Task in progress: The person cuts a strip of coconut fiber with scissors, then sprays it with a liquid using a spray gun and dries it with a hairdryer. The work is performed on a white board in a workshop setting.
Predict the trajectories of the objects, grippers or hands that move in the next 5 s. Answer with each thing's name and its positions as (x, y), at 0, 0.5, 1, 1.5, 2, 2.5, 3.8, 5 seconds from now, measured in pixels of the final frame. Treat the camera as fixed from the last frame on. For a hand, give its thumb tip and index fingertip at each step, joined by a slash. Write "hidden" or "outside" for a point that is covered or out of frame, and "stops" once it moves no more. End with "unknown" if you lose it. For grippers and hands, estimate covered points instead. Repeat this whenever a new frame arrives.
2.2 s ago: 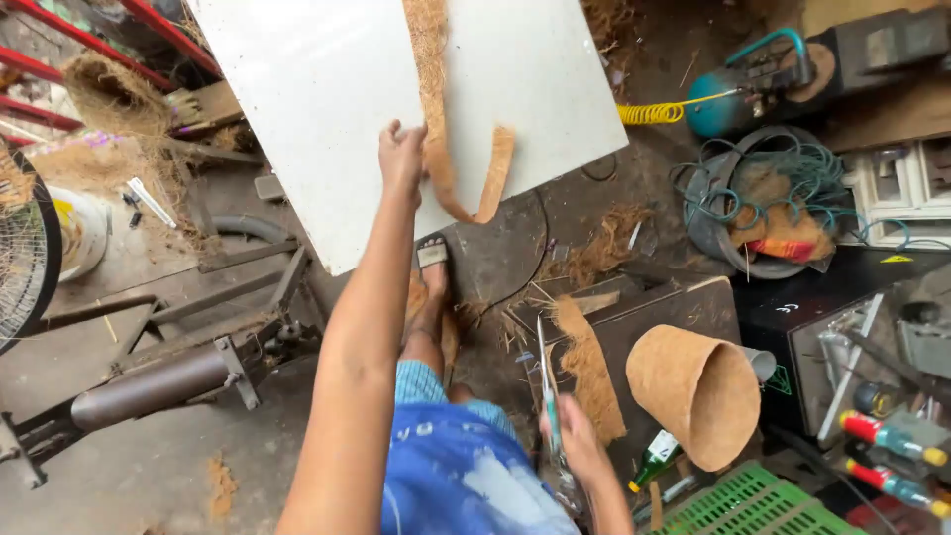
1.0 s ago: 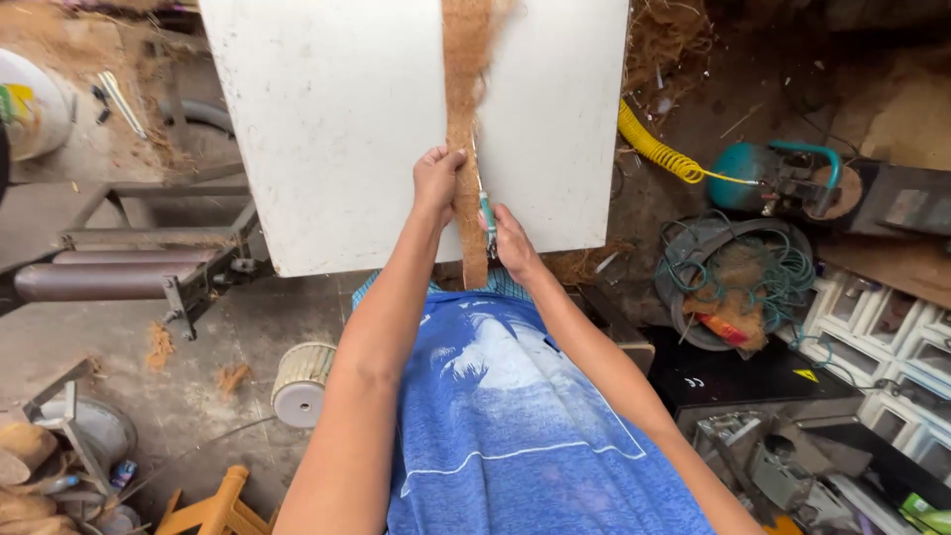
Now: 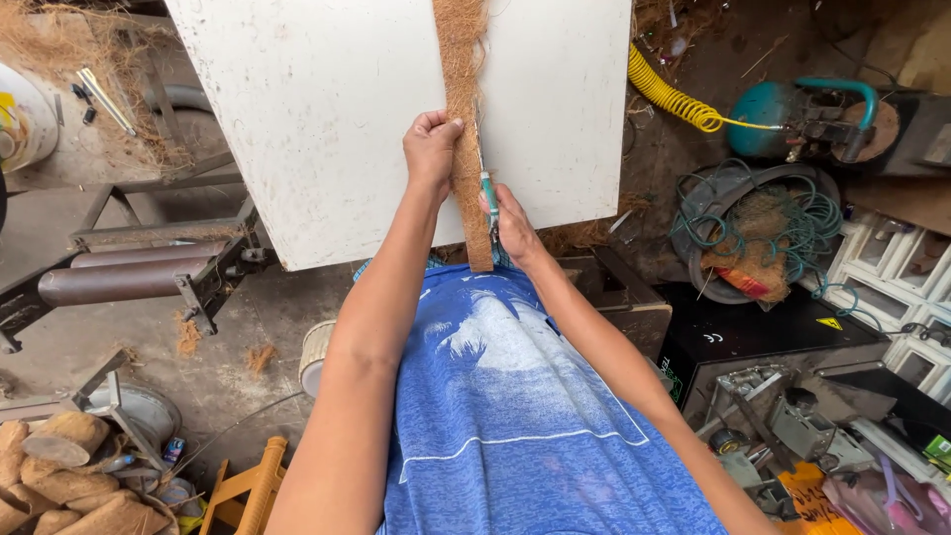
long coconut fiber strip: (462, 111) (464, 119) (464, 122) (466, 123) (469, 131) (470, 137) (479, 143) (477, 134)
teal-handled scissors: (486, 181) (486, 180) (484, 173) (486, 175) (486, 166) (489, 160) (495, 156) (494, 152)
left hand: (460, 123)/(450, 114) (462, 125)/(452, 117) (463, 131)/(456, 123) (467, 95)/(452, 88) (471, 108)/(456, 96) (473, 113)/(458, 102) (478, 101)/(468, 87) (479, 90)/(464, 77)
right hand: (481, 194)/(479, 203) (482, 193)/(481, 198) (479, 189)/(481, 193) (482, 194)/(488, 204) (481, 188)/(481, 189) (485, 182)/(493, 192) (489, 178)/(496, 186) (490, 169)/(499, 181)

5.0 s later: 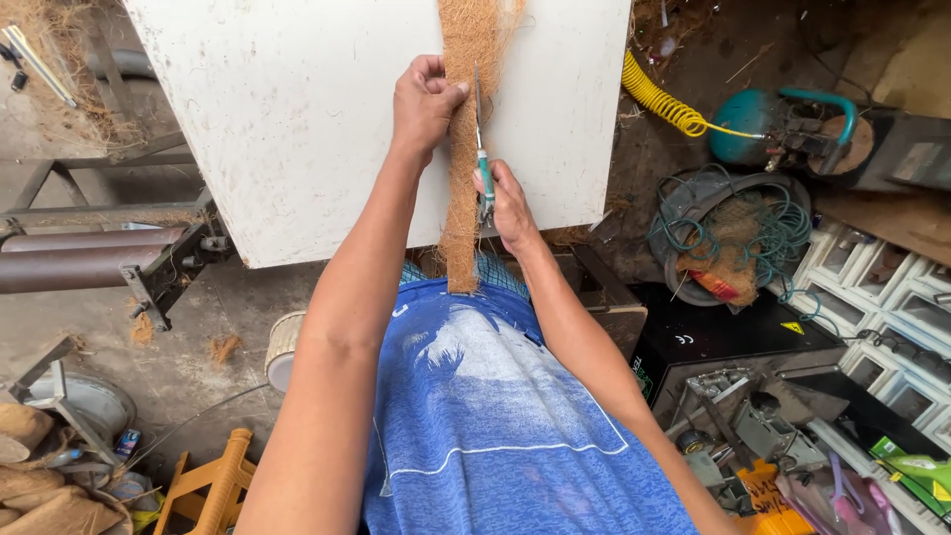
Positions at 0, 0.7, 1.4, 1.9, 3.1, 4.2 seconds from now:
teal-handled scissors: (481, 155) (481, 145) (483, 143) (479, 136) (482, 131) (485, 125)
left hand: (467, 86)/(451, 71) (467, 89)/(451, 74) (467, 59)/(455, 46) (463, 67)/(453, 51) (467, 57)/(454, 42) (473, 79)/(461, 64)
right hand: (476, 173)/(485, 185) (474, 164)/(485, 177) (476, 164)/(485, 175) (470, 161)/(477, 166) (476, 153)/(480, 160) (478, 153)/(482, 157)

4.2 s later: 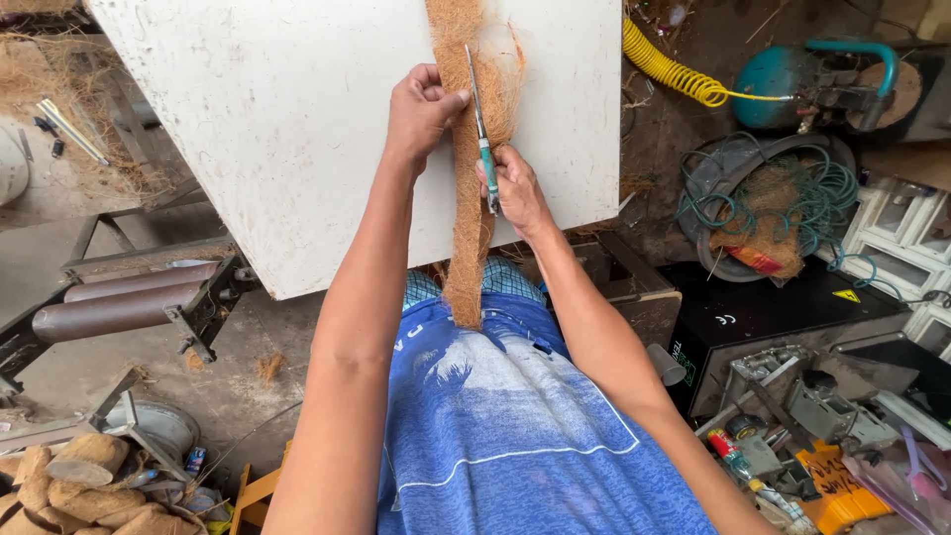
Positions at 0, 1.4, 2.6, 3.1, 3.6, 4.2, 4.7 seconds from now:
teal-handled scissors: (483, 140) (474, 132) (483, 99) (479, 98) (483, 75) (487, 67) (479, 74)
left hand: (466, 95)/(452, 83) (449, 22)/(438, 36) (468, 50)/(447, 68) (466, 53)/(446, 71) (468, 63)/(448, 76) (460, 83)/(452, 88) (451, 78)/(445, 82)
right hand: (480, 168)/(484, 171) (471, 161)/(473, 163) (474, 126)/(478, 131) (480, 135)/(479, 134) (475, 106)/(478, 108) (479, 92)/(477, 99) (472, 101)/(473, 107)

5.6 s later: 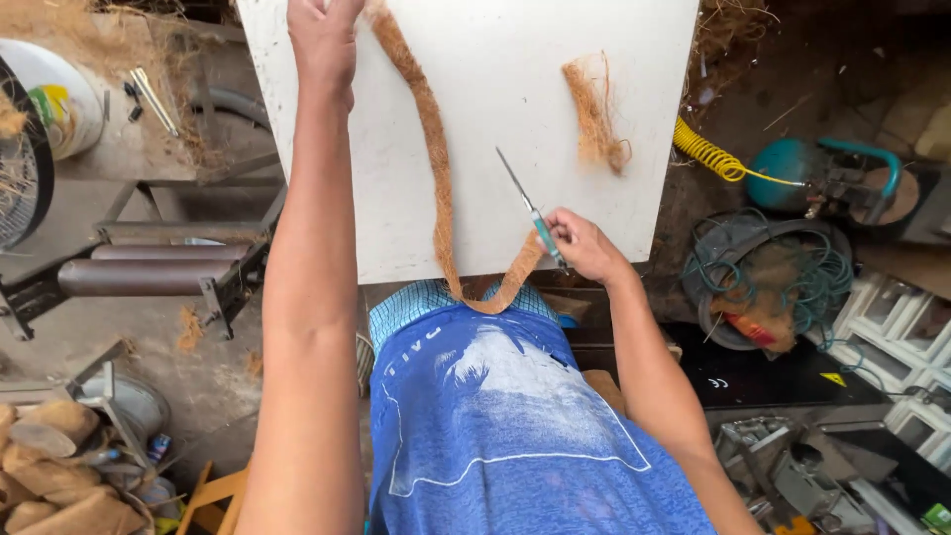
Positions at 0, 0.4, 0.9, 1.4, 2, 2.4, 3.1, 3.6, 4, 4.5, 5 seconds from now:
long coconut fiber strip: (441, 178) (437, 159) (451, 145) (401, 188) (395, 182) (395, 182) (395, 182) (395, 182) (416, 199) (438, 204) (426, 212)
teal-handled scissors: (536, 218) (637, 232) (621, 176) (611, 194) stops
wide coconut fiber offcut: (591, 113) (591, 113) (591, 113) (580, 96) (549, 190) (537, 204) (525, 244) (581, 189) (660, 147) (617, 105) (637, 242)
narrow coconut fiber offcut: (588, 137) (588, 137) (588, 137) (572, 149) (490, 297) (452, 389) (361, 435) (321, 530) (321, 530) (321, 530) (418, 239)
left hand: outside (426, 193)/(398, 166) (445, 215)/(416, 174) (354, 201)/(340, 190) (552, 247)/(498, 187) (524, 269)/(491, 207) (443, 229)/(451, 220) (344, 237)/(370, 226) (440, 241)/(409, 226) (454, 264)/(414, 247) (484, 152)/(501, 133)
right hand: (546, 241)/(539, 238) (618, 252)/(629, 240) (608, 198)/(625, 197) (600, 148)/(591, 137) (570, 241)/(562, 235) (545, 268)/(545, 263) (554, 297)/(547, 298) (605, 241)/(596, 227) (649, 200)/(649, 192) (607, 182)/(603, 155) (675, 280)/(659, 281)

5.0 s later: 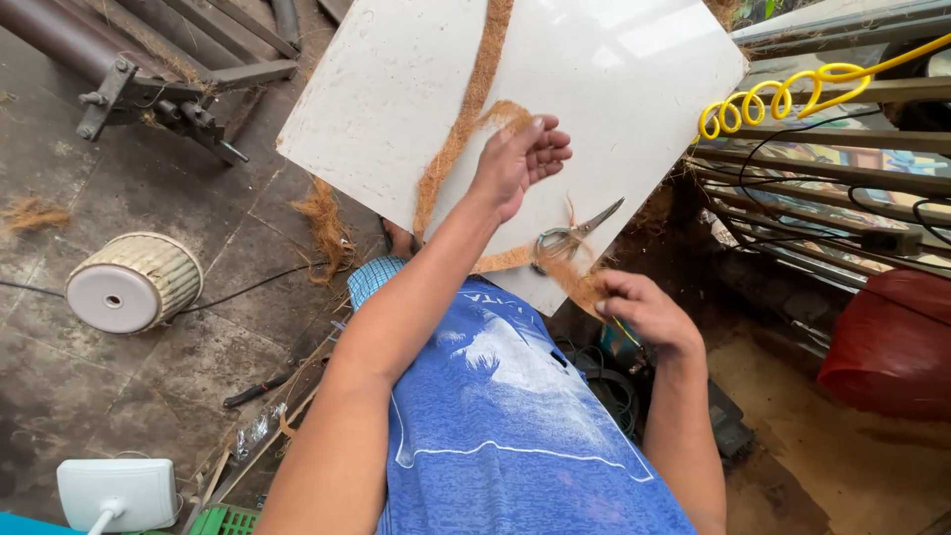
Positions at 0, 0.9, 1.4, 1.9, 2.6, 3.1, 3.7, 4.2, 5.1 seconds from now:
long coconut fiber strip: (456, 137) outside (490, 27) (487, 31) outside outside outside outside outside
wide coconut fiber offcut: (575, 276) outside outside outside outside outside outside outside outside
narrow coconut fiber offcut: (505, 113) (642, 79) stops
left hand: (540, 121)/(554, 121) (527, 35)/(523, 19) (486, 72)/(488, 37) (486, 72)/(487, 39) (507, 26)/(493, 17) (503, 9)/outside (499, 9)/outside (500, 13)/outside (503, 11)/outside
right hand: (599, 308)/(588, 303) (563, 47)/(566, 25) outside outside outside outside outside outside outside

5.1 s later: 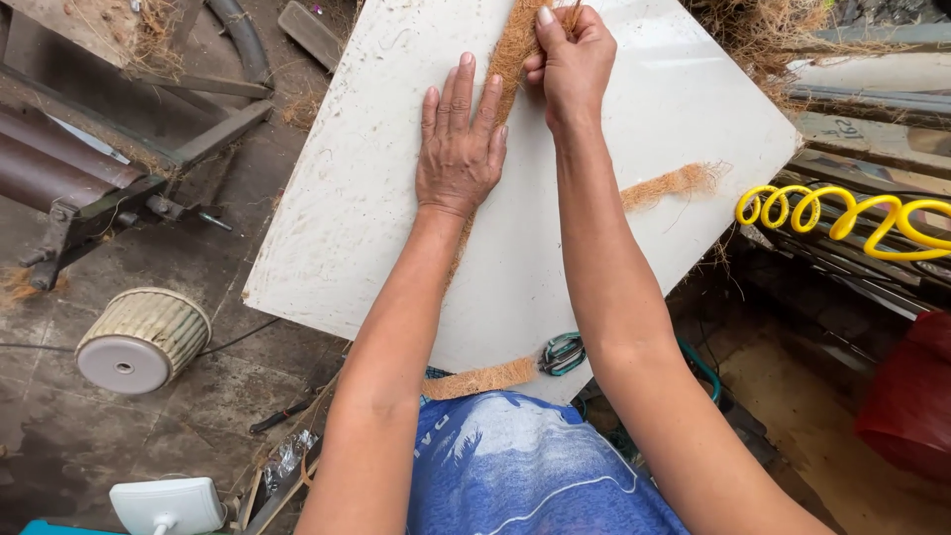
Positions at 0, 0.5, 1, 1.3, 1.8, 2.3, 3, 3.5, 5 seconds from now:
long coconut fiber strip: (502, 104) (502, 104) (502, 104) (502, 104) (502, 104) (470, 247) (463, 271) (474, 269) (476, 249)
wide coconut fiber offcut: (522, 39) (517, 42) (505, 61) (501, 131) (501, 131) (501, 131) (501, 131) (501, 131) hidden
narrow coconut fiber offcut: (669, 184) (669, 184) (669, 184) (669, 184) (657, 206) (599, 231) (489, 209) stops
left hand: (499, 125)/(495, 78) (498, 128)/(495, 80) (501, 123)/(501, 79) (464, 135)/(458, 83) (487, 287)/(483, 258) (455, 289)/(427, 251) (441, 287)/(434, 253) (460, 271)/(471, 241) (479, 286)/(479, 253)
right hand: (544, 10)/(550, 27) (535, 8)/(549, 14) (508, 57)/(509, 7) unknown

